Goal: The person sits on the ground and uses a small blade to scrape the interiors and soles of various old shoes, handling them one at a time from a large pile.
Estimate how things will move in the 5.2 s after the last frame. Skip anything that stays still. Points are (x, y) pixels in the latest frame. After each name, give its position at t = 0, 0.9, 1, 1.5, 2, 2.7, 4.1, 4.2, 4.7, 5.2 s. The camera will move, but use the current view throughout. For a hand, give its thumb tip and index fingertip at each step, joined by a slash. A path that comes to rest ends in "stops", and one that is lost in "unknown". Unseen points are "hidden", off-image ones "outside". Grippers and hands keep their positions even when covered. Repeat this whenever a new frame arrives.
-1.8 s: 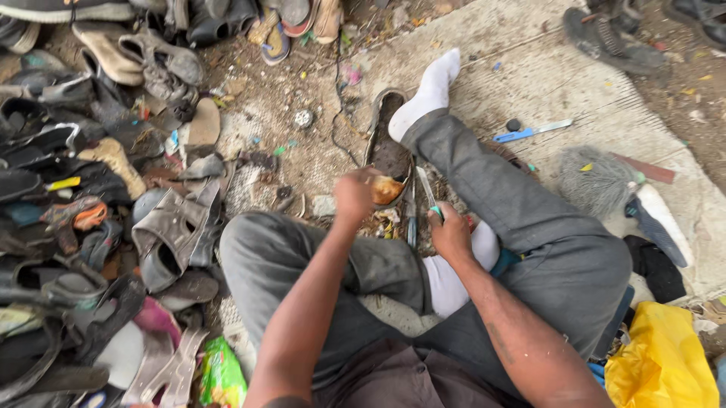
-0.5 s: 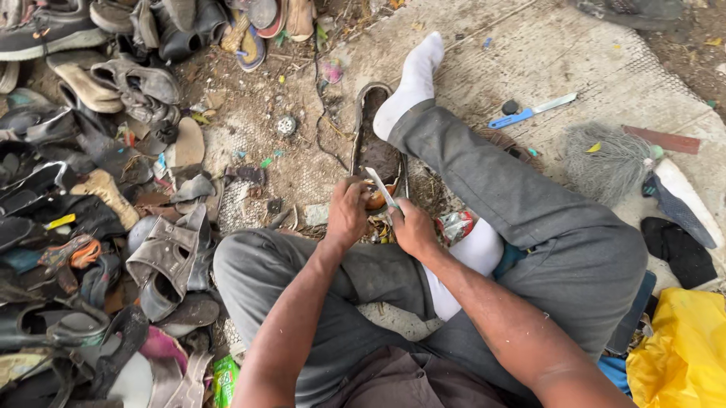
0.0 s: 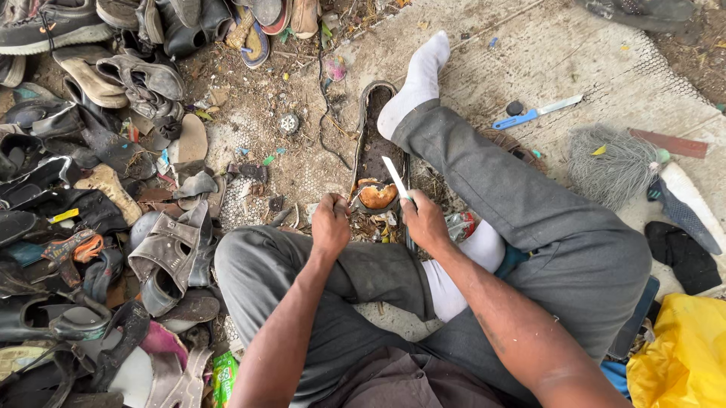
knife with teal handle: (399, 186) (410, 184) (413, 181) (418, 182) (411, 186) (405, 189) (398, 202) (421, 229) (412, 227) (407, 217)
worn brown shoe sole: (379, 145) (380, 146) (381, 147) (381, 156) (381, 155) (381, 156) (387, 161) stops
orange heel lining piece: (378, 196) hidden hidden hidden hidden (392, 198) (390, 202) (394, 202) (381, 209) (380, 204)
left hand: (340, 202)/(344, 208) (399, 201)/(385, 190) (402, 197)/(390, 195) (395, 186)/(387, 199) (402, 196)/(393, 200) (393, 202)/(386, 201) (389, 211)/(382, 204) (390, 212)/(383, 208) (379, 208)/(381, 208) (387, 196)/(384, 206)
right hand: (403, 201)/(403, 200) (410, 196)/(413, 189) (411, 193)/(414, 188) (423, 196)/(422, 181) (432, 207)/(422, 187) (417, 204)/(413, 187) (414, 231)/(410, 211) (425, 247)/(422, 224) (419, 246)/(420, 224) (412, 229)/(418, 228)

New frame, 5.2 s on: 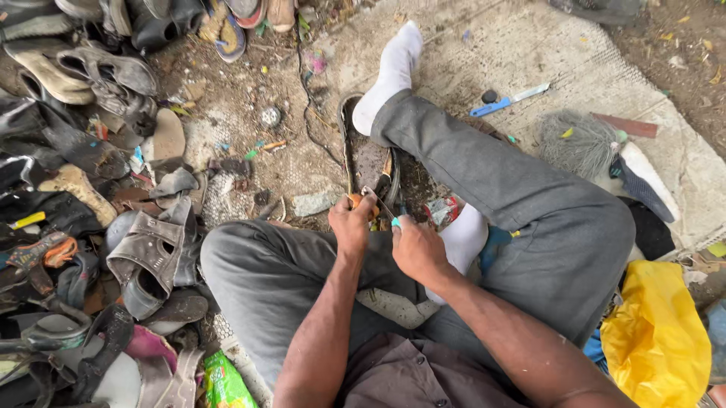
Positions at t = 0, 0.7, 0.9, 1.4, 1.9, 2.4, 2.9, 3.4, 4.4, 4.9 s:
knife with teal handle: (390, 215) (392, 233) (371, 207) (390, 240) (414, 191) (366, 206) (364, 205) (367, 203) (371, 200) (366, 207)
worn brown shoe sole: (369, 161) (369, 162) (371, 161) (371, 164) (373, 160) (369, 160) (361, 156) (358, 150) stops
orange heel lining piece: (363, 204) (358, 213) (357, 214) (356, 219) (376, 206) (341, 203) (326, 200) (308, 196) (309, 187) (327, 158)
left hand: (370, 196)/(367, 206) (359, 203)/(358, 205) (355, 204)/(352, 208) (343, 206)/(336, 208) (381, 200)/(368, 207) (320, 187)/(330, 183) (328, 166)/(328, 173) (326, 178)/(302, 185) (325, 176)/(306, 184) (326, 161)/(321, 160)
right hand: (395, 228)/(401, 226) (397, 248)/(402, 243) (384, 235)/(385, 229) (391, 252)/(395, 246) (417, 211)/(418, 209) (364, 223)/(370, 198) (356, 226)/(366, 215) (359, 223)/(368, 206) stops

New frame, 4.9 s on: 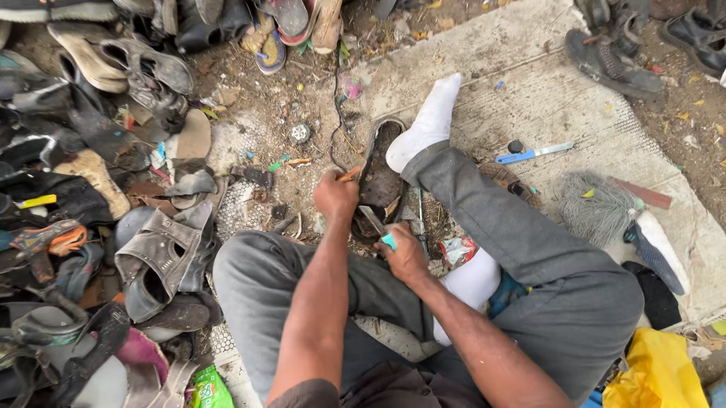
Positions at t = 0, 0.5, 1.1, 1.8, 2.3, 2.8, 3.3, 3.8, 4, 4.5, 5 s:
knife with teal handle: (381, 231) (404, 213) (381, 203) (403, 228) (356, 210) (377, 224) (381, 231) (392, 236) (404, 235) (412, 217) (411, 211)
worn brown shoe sole: (383, 176) (379, 168) (376, 174) (380, 178) (380, 177) (390, 181) (384, 181) (386, 196) stops
orange heel lining piece: (346, 177) (328, 201) (333, 219) hidden hidden hidden hidden hidden hidden hidden hidden
dark shoe scrap: hidden hidden hidden hidden (352, 218) (362, 224) (358, 229) (318, 252) (330, 250) hidden hidden
left hand: (345, 180)/(339, 178) (360, 197)/(375, 173) (378, 216)/(379, 210) (348, 198)/(345, 187) (341, 216)/(338, 216) (356, 227)/(355, 228) (356, 240)/(355, 238) (316, 257)/(310, 255) (333, 254)/(327, 261) (250, 207)/(245, 203) (335, 177)/(334, 183)
right hand: (377, 245)/(384, 231) (401, 227)/(397, 227) (400, 224)/(390, 206) (411, 247)/(411, 224) (368, 222)/(356, 204) (396, 248)/(384, 224) (399, 255)/(386, 229) (402, 247)/(397, 235) (411, 247)/(406, 229) (417, 232)/(416, 214) (410, 226)/(415, 209)

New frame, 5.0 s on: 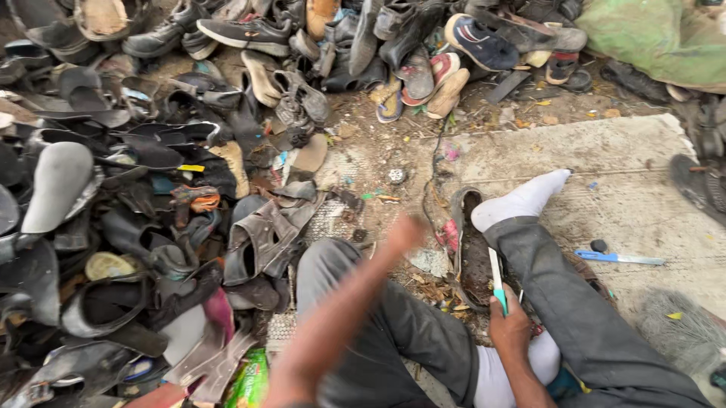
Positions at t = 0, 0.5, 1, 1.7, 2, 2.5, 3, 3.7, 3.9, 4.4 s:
knife with teal handle: (498, 283) (511, 287) (531, 313) (527, 321) (540, 323) outside (486, 287) (472, 290) stops
worn brown shoe sole: (475, 249) (495, 252) (500, 277) (490, 310) (491, 335) hidden hidden hidden hidden hidden
grey shoe with pink markings: (416, 73) (416, 73) (416, 73) (416, 73) (416, 73) (416, 73) (416, 73) (416, 73) (435, 64) (457, 169)
left hand: (433, 226)/(428, 231) (469, 277)/(458, 276) (459, 302)/(461, 292) (467, 282)/(465, 278) (422, 246)/(422, 260) (439, 236)/(430, 229) (441, 221)/(435, 214) (453, 130)/(450, 113) (444, 108)/(448, 91) (451, 207)/(454, 203)
right hand: (493, 297)/(503, 283) (508, 304)/(516, 291) (516, 305)/(514, 310) (501, 319)/(509, 322) (517, 332)/(529, 333) outside (496, 295)/(503, 270) (485, 282)/(493, 264) (483, 281)/(491, 263) (480, 281)/(487, 263)

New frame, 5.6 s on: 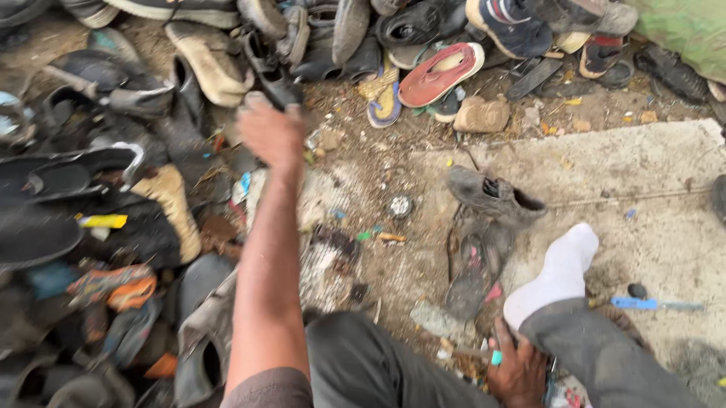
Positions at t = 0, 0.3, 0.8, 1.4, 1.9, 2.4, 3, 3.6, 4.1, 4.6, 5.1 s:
knife with teal handle: (488, 356) (482, 375) hidden hidden (489, 374) (492, 384) (494, 385) (491, 385) (484, 384) (480, 375) (476, 366)
small grey sneaker with white sole: (263, 111) (284, 116) (432, 239) stops
tan slip-on loafer: (210, 63) (210, 63) (195, 63) (501, 184) (587, 144) stops
black leather shoe: (188, 100) (188, 100) (188, 100) (188, 100) (260, 95) (513, 211) (513, 211) (513, 211) (513, 211) hidden hidden
black buckle-strap shoe: (272, 70) (272, 70) (272, 70) (272, 70) (272, 70) (304, 91) (481, 189) (481, 189) (481, 189) (481, 189) hidden
dusty black strap shoe: (351, 28) (351, 28) (351, 28) (351, 28) (351, 28) (351, 28) (355, 9) (497, 192) (517, 136) stops
black school shoe: (340, 62) (340, 62) (340, 62) (340, 62) (340, 62) (340, 62) (340, 62) (442, 125) (454, 162) stops
black mary jane shoe: hidden hidden hidden hidden hidden hidden hidden (356, 76) (405, 78) (514, 218) (514, 218)
dusty grey sneaker: hidden hidden hidden hidden hidden hidden hidden (392, 10) (392, 10) (385, 17) (415, 88)
red slip-on shoe: (441, 75) (441, 75) (441, 75) (441, 75) (441, 75) (441, 75) (441, 75) (441, 75) (441, 89) (454, 92) (478, 121)
yellow and blue flip-flop: (381, 95) (381, 95) (381, 95) (381, 95) (381, 95) (381, 95) (381, 95) (381, 95) (381, 95) (381, 95) (424, 135)
left hand: (293, 115)/(264, 111) (297, 125)/(281, 124) (236, 105)/(228, 103) (353, 154)/(344, 147) (272, 127)/(270, 118) (291, 92)/(284, 73) (359, 45)/(320, 4) (409, 180)/(407, 164) (401, 117)/(379, 88) (368, 49)/(365, 21) (387, 122)/(380, 117)
right hand: (491, 345)/(497, 323) (486, 356)/(489, 335) (486, 353)/(488, 333) (487, 345)/(489, 327) (491, 354)/(495, 335) (491, 361)/(496, 344) (490, 366)/(496, 348) (487, 365)/(494, 345) (485, 360)/(494, 343) (488, 358)/(495, 342) (489, 350)/(495, 334)

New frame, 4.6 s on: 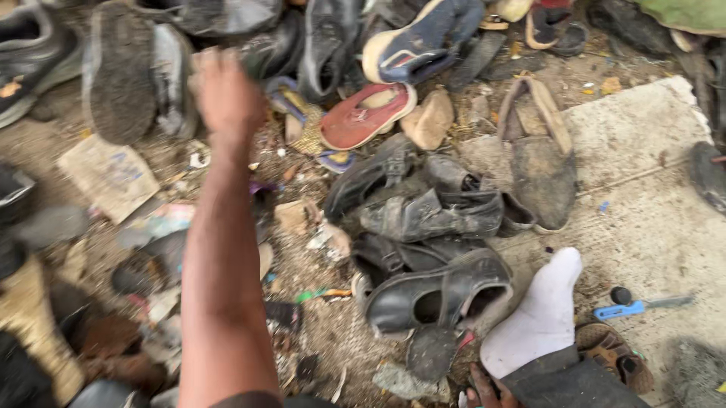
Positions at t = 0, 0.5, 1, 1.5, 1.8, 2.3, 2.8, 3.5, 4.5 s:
knife with teal handle: (464, 407) (458, 398) (461, 399) (464, 399) (466, 398) (411, 333) (426, 364) outside outside
black mary jane shoe: (440, 295) (440, 295) (440, 295) (440, 295) (440, 295) (440, 295) (440, 295) (521, 367) (484, 335)
dusty grey sneaker: (255, 54) (321, 123) (426, 217) (441, 275) (441, 275) (385, 251) (404, 218) (444, 220) (443, 220)
black lace-up shoe: (174, 82) (174, 82) (174, 82) (167, 84) (296, 146) hidden hidden hidden hidden
red slip-on shoe: (368, 114) (400, 145) stops
yellow and blue flip-flop: (309, 125) (348, 167) hidden hidden hidden hidden hidden hidden hidden
left hand: (253, 87)/(239, 56) (302, 162)/(293, 157) (381, 297)/(376, 281) (225, 124)/(186, 99) (310, 177)/(292, 160) (396, 350)/(376, 313) (419, 325)/(407, 271) (459, 315)/(443, 257) (451, 305)/(446, 292)
right hand: (468, 386)/(472, 365) (468, 377)/(471, 357) (474, 375)/(476, 356) (476, 380)/(475, 360) (469, 384)/(472, 360) (433, 331)/(430, 303) (453, 353)/(449, 334) outside outside

